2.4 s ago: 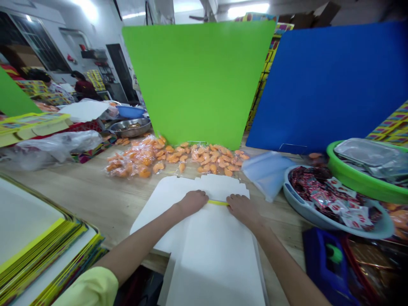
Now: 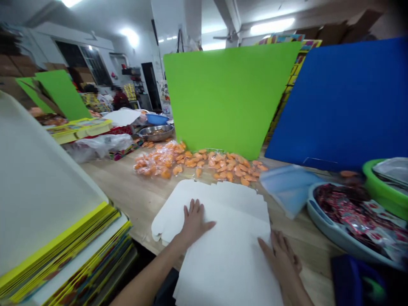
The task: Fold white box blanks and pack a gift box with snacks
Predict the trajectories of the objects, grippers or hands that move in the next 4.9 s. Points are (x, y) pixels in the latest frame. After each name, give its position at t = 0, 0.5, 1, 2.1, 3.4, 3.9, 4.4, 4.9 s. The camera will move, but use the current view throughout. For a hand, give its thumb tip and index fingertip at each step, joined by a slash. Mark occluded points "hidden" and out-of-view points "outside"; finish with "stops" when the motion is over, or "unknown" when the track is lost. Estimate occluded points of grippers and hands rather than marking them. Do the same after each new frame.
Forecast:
white box blank with yellow edges: (226, 251) (233, 243) (232, 241) (233, 240) (233, 228) (232, 218) (233, 240) (232, 240)
left hand: (213, 222)/(204, 207) (207, 207)/(200, 197) (211, 206)/(201, 193) (229, 224)/(223, 204) (219, 185)/(218, 187) (217, 183)/(219, 187) (225, 196)/(227, 198) (223, 193)/(226, 195)
right hand: (263, 237)/(270, 231) (271, 237)/(272, 231) (271, 234)/(272, 226) (252, 234)/(253, 222) (259, 197)/(252, 201) (262, 194)/(255, 194) (252, 202)/(246, 202) (250, 199)/(245, 200)

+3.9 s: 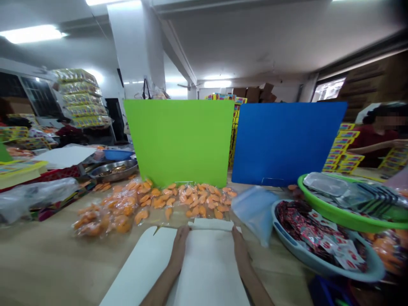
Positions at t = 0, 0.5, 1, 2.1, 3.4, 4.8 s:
white box blank with yellow edges: (209, 272) outside outside (199, 262) (215, 303) outside
left hand: (188, 226)/(191, 231) (199, 243)/(201, 243) (196, 237)/(200, 238) outside/(167, 272) (190, 238)/(191, 246) (195, 256)/(200, 256)
right hand: (234, 228)/(229, 229) (227, 241)/(222, 242) (225, 238)/(221, 239) (237, 245)/(240, 241) (235, 244)/(233, 245) (228, 255)/(224, 257)

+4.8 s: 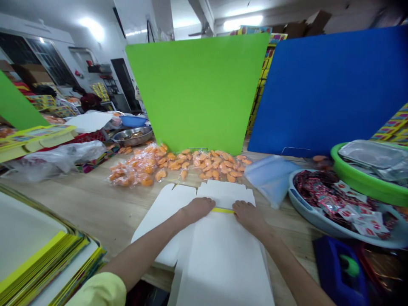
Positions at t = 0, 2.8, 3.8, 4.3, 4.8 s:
white box blank with yellow edges: (223, 262) (25, 228) stops
left hand: (208, 209)/(212, 209) (172, 224)/(169, 209) (198, 223)/(194, 203) (213, 220)/(202, 208) (199, 191)/(202, 187)

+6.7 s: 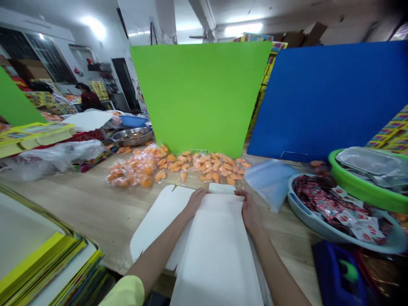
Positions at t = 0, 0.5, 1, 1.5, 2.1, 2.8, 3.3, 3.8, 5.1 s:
white box blank with yellow edges: (218, 252) (220, 254) (221, 253) (221, 257) (220, 259) (219, 240) (219, 249) (218, 256) (219, 271)
left hand: (207, 190)/(211, 193) (211, 197)/(213, 196) (206, 188)/(211, 193) (211, 202)/(214, 202) (213, 198)/(215, 198) unknown
right hand: (247, 191)/(236, 191) (238, 198)/(234, 198) (244, 195)/(235, 198) (237, 205)/(231, 201) (233, 201)/(230, 202) (250, 215)/(259, 213) (249, 220)/(248, 200) (245, 212)/(242, 213) (236, 216)/(235, 218)

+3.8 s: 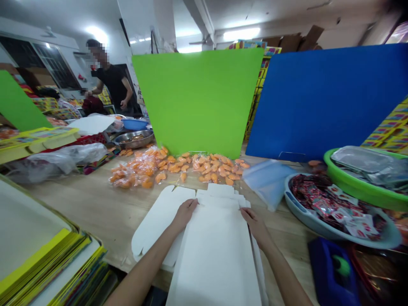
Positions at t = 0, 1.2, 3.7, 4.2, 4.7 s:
white box blank with yellow edges: (215, 253) (215, 267) (208, 244) (177, 270) (193, 249)
left hand: (197, 200)/(199, 207) (201, 210)/(203, 210) (183, 208)/(188, 204) (114, 276)/(123, 233) (164, 220)/(159, 203)
right hand: (242, 211)/(239, 212) (233, 215)/(232, 217) unknown

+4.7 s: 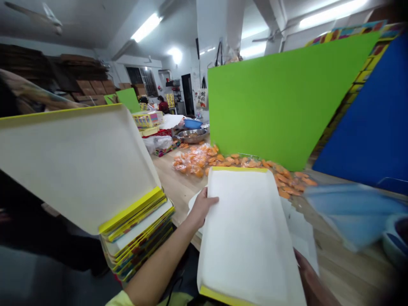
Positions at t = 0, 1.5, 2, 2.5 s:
white box blank with yellow edges: (247, 234) (85, 158) (106, 160) (125, 162)
left hand: (223, 201)/(218, 188) (57, 168)/(42, 177) unknown

